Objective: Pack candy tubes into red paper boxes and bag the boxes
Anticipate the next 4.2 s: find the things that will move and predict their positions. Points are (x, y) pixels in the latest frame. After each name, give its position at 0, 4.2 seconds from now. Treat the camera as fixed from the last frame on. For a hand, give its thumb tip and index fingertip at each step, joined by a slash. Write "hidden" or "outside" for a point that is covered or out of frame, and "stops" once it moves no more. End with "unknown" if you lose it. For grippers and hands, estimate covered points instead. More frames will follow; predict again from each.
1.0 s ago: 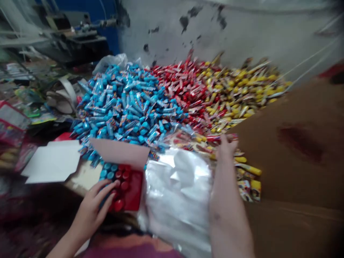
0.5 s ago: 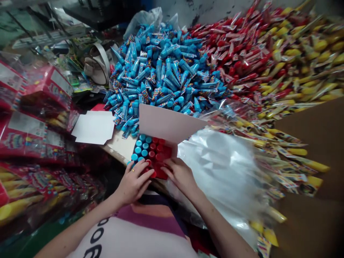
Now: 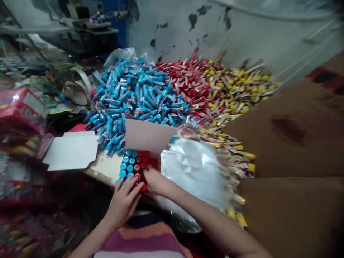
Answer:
left hand: (138, 192)/(144, 183) outside
right hand: (144, 184)/(142, 175) (98, 228)/(102, 215)

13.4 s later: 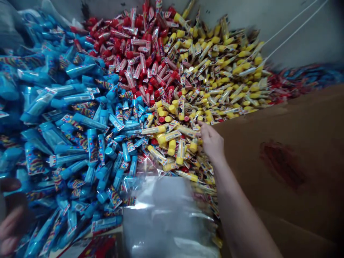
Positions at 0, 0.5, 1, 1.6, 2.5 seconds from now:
red paper box with lid: (91, 249) (91, 249) outside outside outside
right hand: (199, 125)/(194, 120) (179, 146)/(176, 146) outside outside outside

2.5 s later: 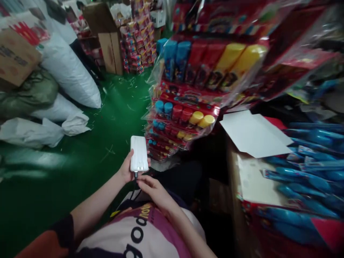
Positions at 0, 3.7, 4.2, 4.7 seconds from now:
red paper box with lid: (296, 229) (296, 229) (296, 229) (334, 257)
right hand: (138, 181)/(135, 181) (169, 172)/(169, 172) outside unknown

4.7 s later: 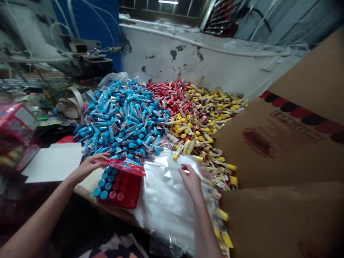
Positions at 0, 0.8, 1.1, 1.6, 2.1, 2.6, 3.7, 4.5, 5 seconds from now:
red paper box with lid: (119, 183) (119, 177) stops
yellow candy tube: (178, 153) (139, 174) hidden hidden hidden hidden hidden hidden hidden
yellow candy tube: (185, 148) (185, 148) (185, 148) (185, 146) (184, 151) (140, 170) (137, 169) stops
left hand: (107, 163)/(109, 161) (111, 148)/(107, 145) (125, 171)/(130, 162) (128, 179)/(134, 167) (128, 178)/(133, 168) (128, 179)/(133, 167) (128, 178)/(136, 164) (127, 174)/(137, 164) (127, 175)/(136, 161)
right hand: (179, 168)/(179, 165) (137, 174)/(138, 172) (131, 170)/(127, 167) (173, 151)/(173, 149) (170, 154)/(174, 151) (138, 170)/(136, 166) (137, 171)/(135, 167) (136, 171)/(135, 165) (136, 167)/(133, 168)

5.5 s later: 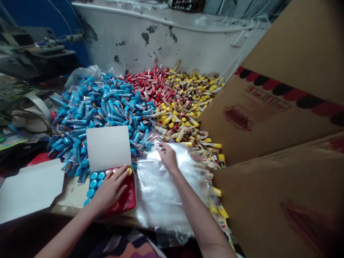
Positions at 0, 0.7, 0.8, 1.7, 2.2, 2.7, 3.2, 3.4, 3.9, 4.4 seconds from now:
yellow candy tube: hidden (146, 173) (135, 183) (126, 180) stops
yellow candy tube: hidden hidden hidden hidden hidden (170, 127) (176, 135) (172, 150) (133, 179) (129, 180)
left hand: (123, 184)/(131, 171) (112, 188)/(116, 176) (113, 194)/(117, 180) (114, 194)/(118, 182) (113, 195)/(118, 182) (123, 194)/(127, 177) (122, 193)/(126, 178) (122, 193)/(125, 178) (123, 195)/(124, 179) (122, 196)/(124, 179)
right hand: (158, 148)/(158, 143) (146, 172)/(142, 166) (133, 184)/(132, 181) (127, 184)/(123, 178) (122, 187)/(119, 179) (171, 128)/(172, 125) (180, 135)/(177, 132) (178, 154)/(178, 150) (134, 181)/(134, 177) (129, 182)/(125, 176)

